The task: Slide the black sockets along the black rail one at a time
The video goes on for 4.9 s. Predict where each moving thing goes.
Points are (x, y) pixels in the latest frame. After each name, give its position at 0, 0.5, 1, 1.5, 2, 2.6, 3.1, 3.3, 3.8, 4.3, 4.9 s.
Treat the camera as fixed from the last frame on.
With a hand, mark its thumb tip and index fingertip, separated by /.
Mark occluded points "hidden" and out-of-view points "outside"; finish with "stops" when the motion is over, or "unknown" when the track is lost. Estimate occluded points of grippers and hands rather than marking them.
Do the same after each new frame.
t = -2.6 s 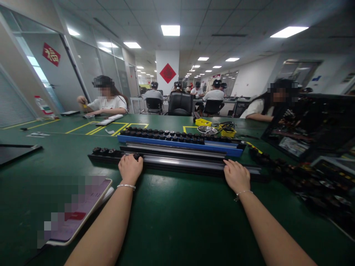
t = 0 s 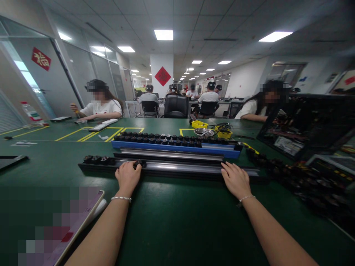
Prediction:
black socket: (140, 163) (141, 163) (143, 163) (145, 163) (146, 163) (148, 163) (149, 163) (150, 163) stops
left hand: (138, 165)/(137, 163) (139, 165)/(137, 163) (140, 165)/(139, 164) (142, 165)/(141, 163) (143, 165)/(141, 163) (145, 165)/(142, 163) (146, 165)/(143, 163) (146, 165)/(144, 163) stops

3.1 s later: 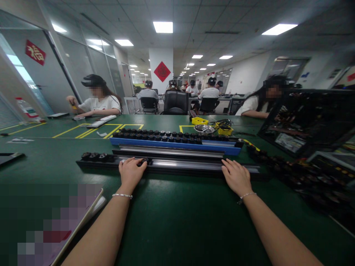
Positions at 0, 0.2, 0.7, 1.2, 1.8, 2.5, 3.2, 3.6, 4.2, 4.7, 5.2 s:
left hand: (145, 162)/(143, 160) (146, 162)/(143, 160) (146, 162)/(144, 160) (147, 162)/(145, 160) (148, 162)/(146, 161) (149, 162)/(148, 161) stops

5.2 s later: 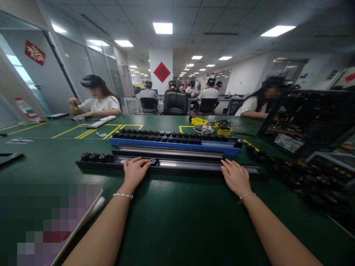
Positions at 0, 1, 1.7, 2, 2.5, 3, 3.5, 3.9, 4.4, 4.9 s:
black socket: (155, 162) (156, 162) (157, 162) (158, 162) (159, 162) (160, 162) (160, 162) (161, 162) stops
left hand: (149, 162)/(150, 163) (149, 163)/(150, 165) (151, 163)/(153, 167) (151, 163)/(153, 167) (153, 164)/(154, 168) (153, 164)/(154, 166) (154, 164)/(156, 166) (155, 165)/(157, 165) (157, 166)/(158, 165) (159, 168)/(159, 165)

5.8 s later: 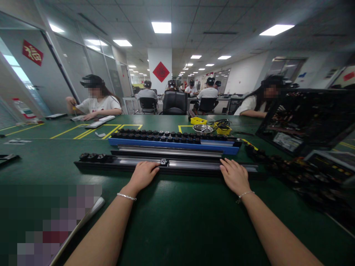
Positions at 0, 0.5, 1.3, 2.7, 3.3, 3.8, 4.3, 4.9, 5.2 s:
black socket: (164, 162) (166, 162) (167, 162) (171, 162) (171, 162) (173, 162) (174, 163) stops

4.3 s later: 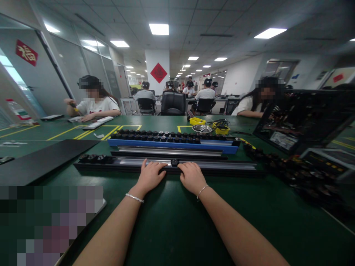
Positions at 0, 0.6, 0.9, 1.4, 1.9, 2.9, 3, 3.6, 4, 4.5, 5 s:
black socket: (175, 163) (176, 162) (177, 162) (178, 162) (180, 162) (183, 163) (184, 163) (186, 163) (187, 163) (189, 163) (190, 163)
right hand: (182, 173)/(177, 168) (183, 173)/(178, 168) (184, 173)/(179, 168) (185, 173)/(181, 168) (187, 173)/(183, 168) (190, 172)/(188, 170) (190, 172)/(188, 170) (192, 172)/(191, 170) (192, 172)/(192, 170) (193, 172)/(193, 170) (194, 171)/(195, 170)

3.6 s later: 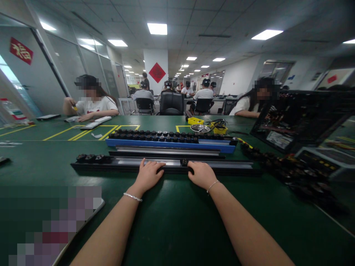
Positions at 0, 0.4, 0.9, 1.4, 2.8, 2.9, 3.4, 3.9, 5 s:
black socket: (184, 163) (185, 163) (187, 163) (188, 163) (193, 163) (193, 163) (195, 162) (198, 163) (203, 163)
right hand: (190, 171)/(189, 169) (190, 171)/(190, 170) (191, 171)/(191, 170) (192, 170)/(193, 169) (196, 171)/(198, 170) (197, 170)/(198, 170) (198, 169)/(201, 170) (203, 164)/(204, 171) (201, 164)/(202, 161)

